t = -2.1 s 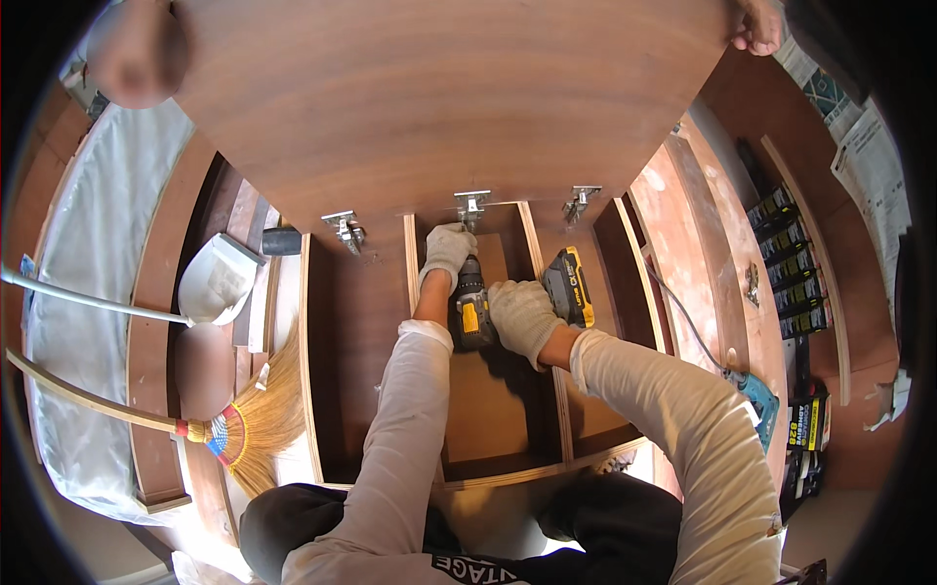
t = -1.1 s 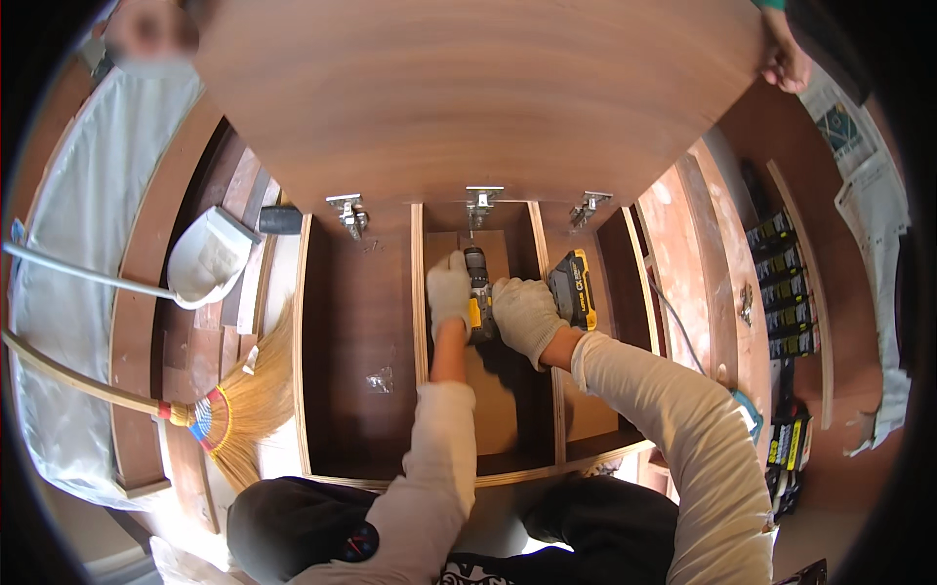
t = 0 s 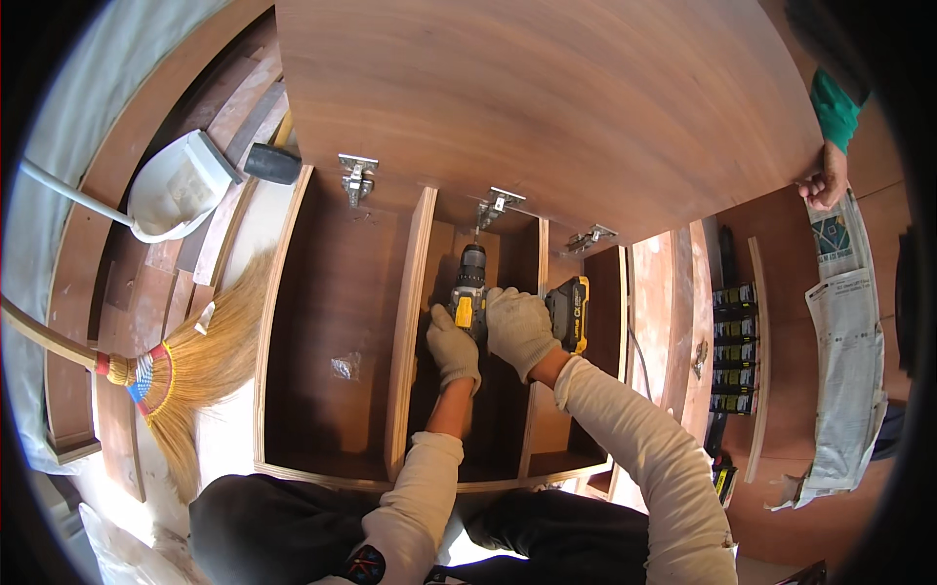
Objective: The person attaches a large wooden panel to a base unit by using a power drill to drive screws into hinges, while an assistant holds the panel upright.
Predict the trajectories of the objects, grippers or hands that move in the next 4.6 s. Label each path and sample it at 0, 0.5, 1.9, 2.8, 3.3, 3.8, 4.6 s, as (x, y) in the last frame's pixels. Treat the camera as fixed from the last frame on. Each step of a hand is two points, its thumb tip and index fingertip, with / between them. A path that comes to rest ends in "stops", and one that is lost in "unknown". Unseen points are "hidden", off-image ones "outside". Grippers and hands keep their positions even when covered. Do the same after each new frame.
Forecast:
left hand: (436, 304)/(459, 319) (449, 302)/(467, 319) (444, 286)/(459, 297) (447, 285)/(463, 295) (451, 290)/(469, 304) (453, 288)/(467, 298) (454, 287)/(467, 292)
right hand: (500, 322)/(504, 306) (506, 329)/(509, 311) (492, 302)/(501, 289) (498, 308)/(504, 294) (508, 310)/(514, 298) stops

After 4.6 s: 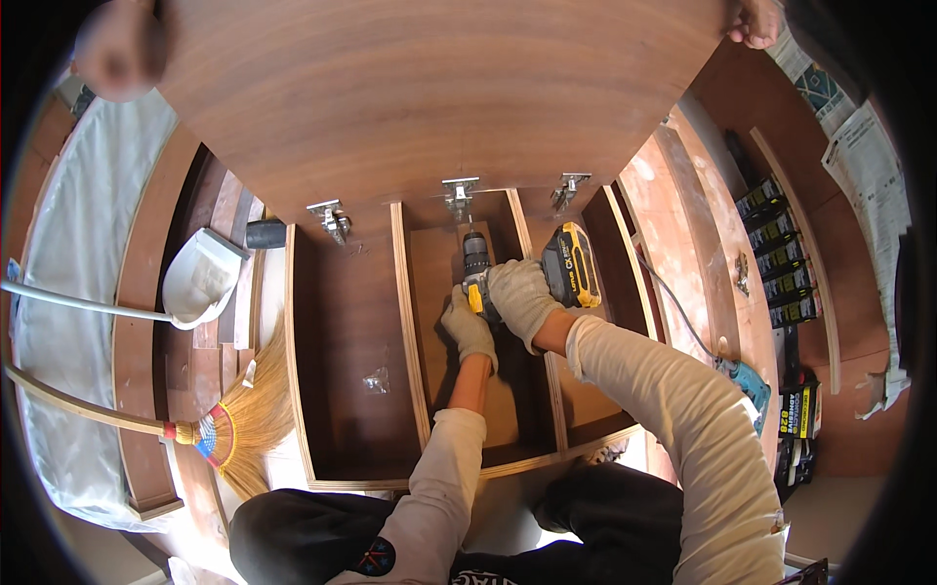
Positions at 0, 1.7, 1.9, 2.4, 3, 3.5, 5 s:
yellow and black cordless drill: (485, 284) (497, 351) (500, 346) (516, 345) (512, 344) (440, 385) (416, 387)
small metal screw: hidden hidden hidden hidden (365, 253) (360, 281) (341, 302)
left hand: (456, 285)/(471, 285) (347, 264)/(342, 267) (350, 261)/(347, 266) (353, 256)/(346, 257) (358, 261)/(353, 269) (335, 268)/(343, 265) (333, 298)/(339, 296)
right hand: (509, 290)/(510, 277) (529, 350)/(521, 321) (529, 351)/(520, 319) (540, 348)/(522, 314) (538, 347)/(522, 315) (474, 400)/(438, 351) (449, 379)/(416, 353)

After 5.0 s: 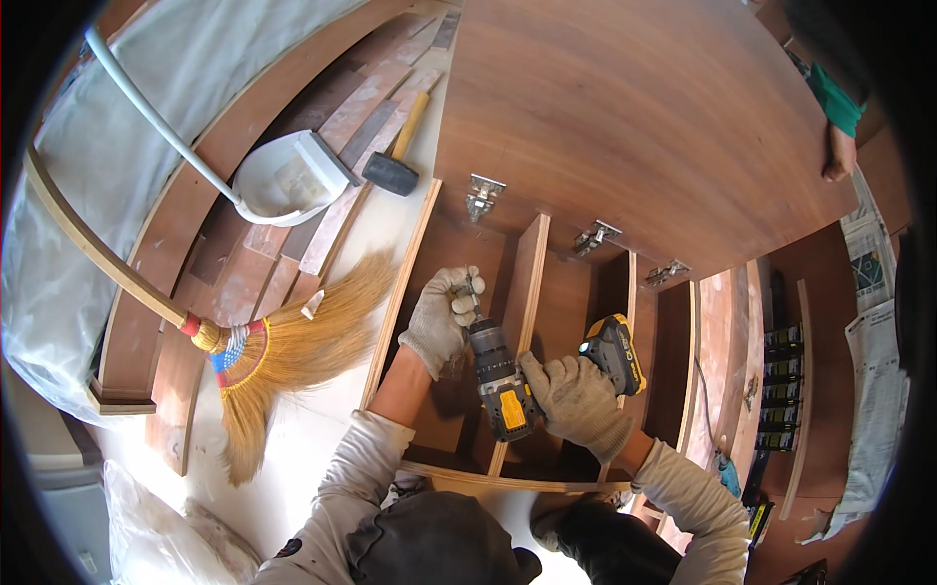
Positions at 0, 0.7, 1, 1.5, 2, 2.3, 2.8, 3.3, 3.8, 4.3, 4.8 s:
yellow and black cordless drill: (515, 386) (493, 309) (486, 296) (483, 293) (484, 293) (486, 291) (473, 290) stops
small metal screw: (470, 278) (480, 232) (483, 217) (486, 214) (485, 219) (484, 219) (481, 221) (481, 220) hidden hidden hidden
left hand: (463, 271)/(470, 271) (484, 223)/(490, 224) (482, 217)/(488, 218) (481, 218)/(490, 217) (440, 267)/(459, 272) (445, 287)/(457, 276) (434, 282)/(449, 273) (440, 281)/(451, 273) stops
right hand: (548, 390)/(533, 356) (524, 327)/(523, 301) (520, 313)/(518, 292) (515, 309)/(514, 288) (509, 308)/(513, 293) (509, 307)/(513, 293) (494, 308)/(499, 294) stops

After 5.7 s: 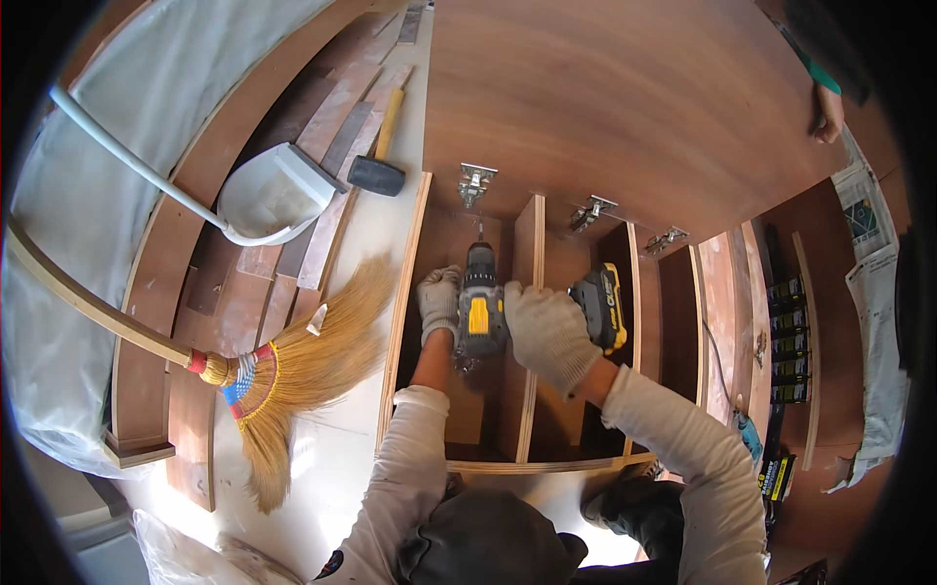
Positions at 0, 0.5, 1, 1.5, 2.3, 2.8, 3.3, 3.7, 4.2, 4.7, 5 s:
yellow and black cordless drill: (489, 309) (533, 400) (532, 391) (525, 345) (530, 338) (511, 298) (501, 273) (493, 275) (493, 279) (491, 275) (487, 271)
small metal screw: hidden hidden hidden (481, 267) (483, 248) (493, 217) (489, 200) (485, 205) (485, 205) hidden hidden
left hand: (457, 264)/(461, 269) (480, 233)/(474, 231) (480, 240)/(483, 239) (474, 240)/(485, 234) (472, 238)/(483, 235) (486, 207)/(495, 208) (482, 198)/(492, 195) (453, 257)/(477, 261) (431, 278)/(465, 272) (433, 270)/(468, 276) (455, 248)/(457, 245)
right hand: (531, 327)/(530, 305) (561, 407)/(557, 379) (546, 417)/(548, 380) (558, 362)/(550, 329) (558, 356)/(552, 319) (547, 316)/(545, 291) (537, 294)/(534, 272) (524, 294)/(526, 275) (523, 298)/(526, 282) (517, 295)/(520, 279) (514, 286)/(518, 269)

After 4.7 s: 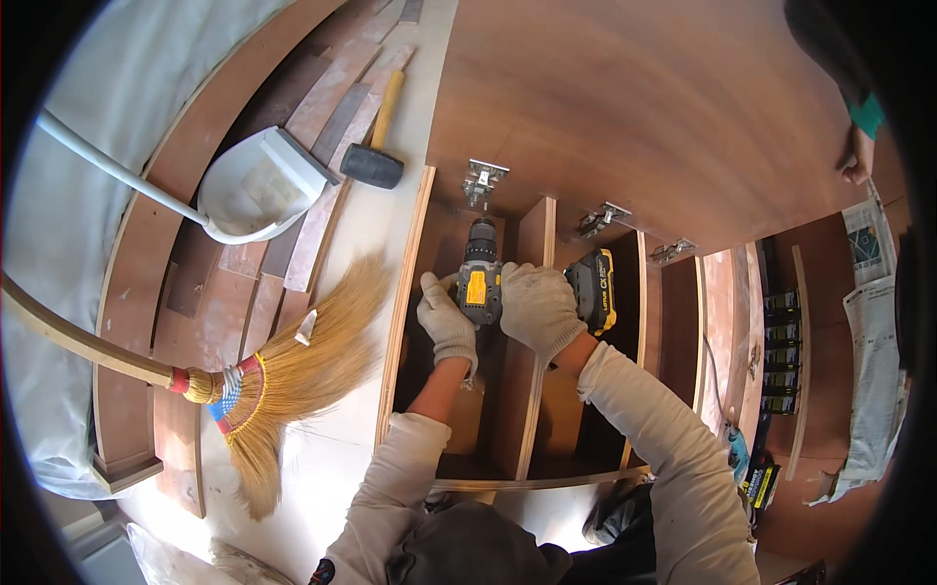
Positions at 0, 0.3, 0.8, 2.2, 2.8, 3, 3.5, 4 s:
yellow and black cordless drill: (488, 279) (485, 275) (479, 277) (544, 382) (532, 381) (510, 357) (461, 277) (462, 276)
small metal screw: hidden hidden hidden (502, 266) (483, 271) (473, 255) hidden hidden
left hand: (425, 273)/(463, 278) (448, 247)/(450, 242) (452, 212)/(438, 209) (482, 249)/(492, 248) (472, 259)/(481, 261) (468, 239)/(473, 244) (460, 188)/(466, 197) (457, 188)/(466, 197)
right hand: (516, 301)/(519, 284) (513, 292)/(517, 274) (496, 287)/(502, 273) (557, 401)/(564, 360) (549, 402)/(551, 359) (537, 375)/(537, 344) (488, 292)/(492, 278) (485, 289)/(489, 277)

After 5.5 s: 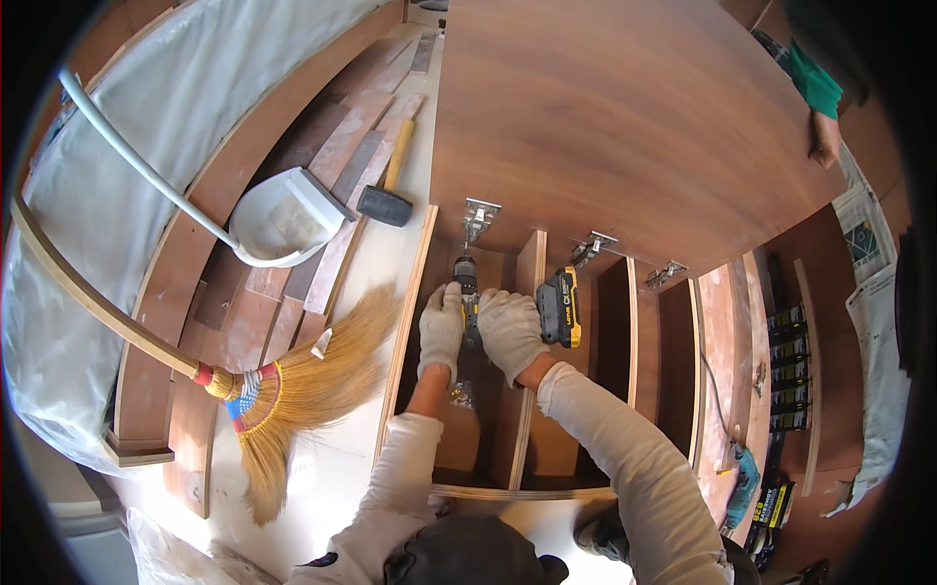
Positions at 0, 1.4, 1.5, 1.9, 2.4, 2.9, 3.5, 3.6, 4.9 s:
yellow and black cordless drill: (473, 304) (577, 410) (646, 436) (720, 503) (680, 532) (680, 543) (682, 536) (682, 534) (700, 527)
left hand: (453, 285)/(451, 290) (475, 387)/(482, 370) (488, 401)/(493, 383) (397, 411)/(395, 384) (423, 442)/(423, 423) (435, 447)/(432, 430) (511, 428)/(482, 418) (510, 436)/(483, 426) (451, 301)/(442, 299)
right hand: (496, 316)/(500, 306) (623, 403)/(624, 378) (686, 431)/(690, 403) (723, 527)/(736, 505) (681, 546)/(703, 527) (674, 559)/(696, 538) (671, 566)/(695, 538) (670, 567)/(694, 539) (688, 529)/(714, 491)

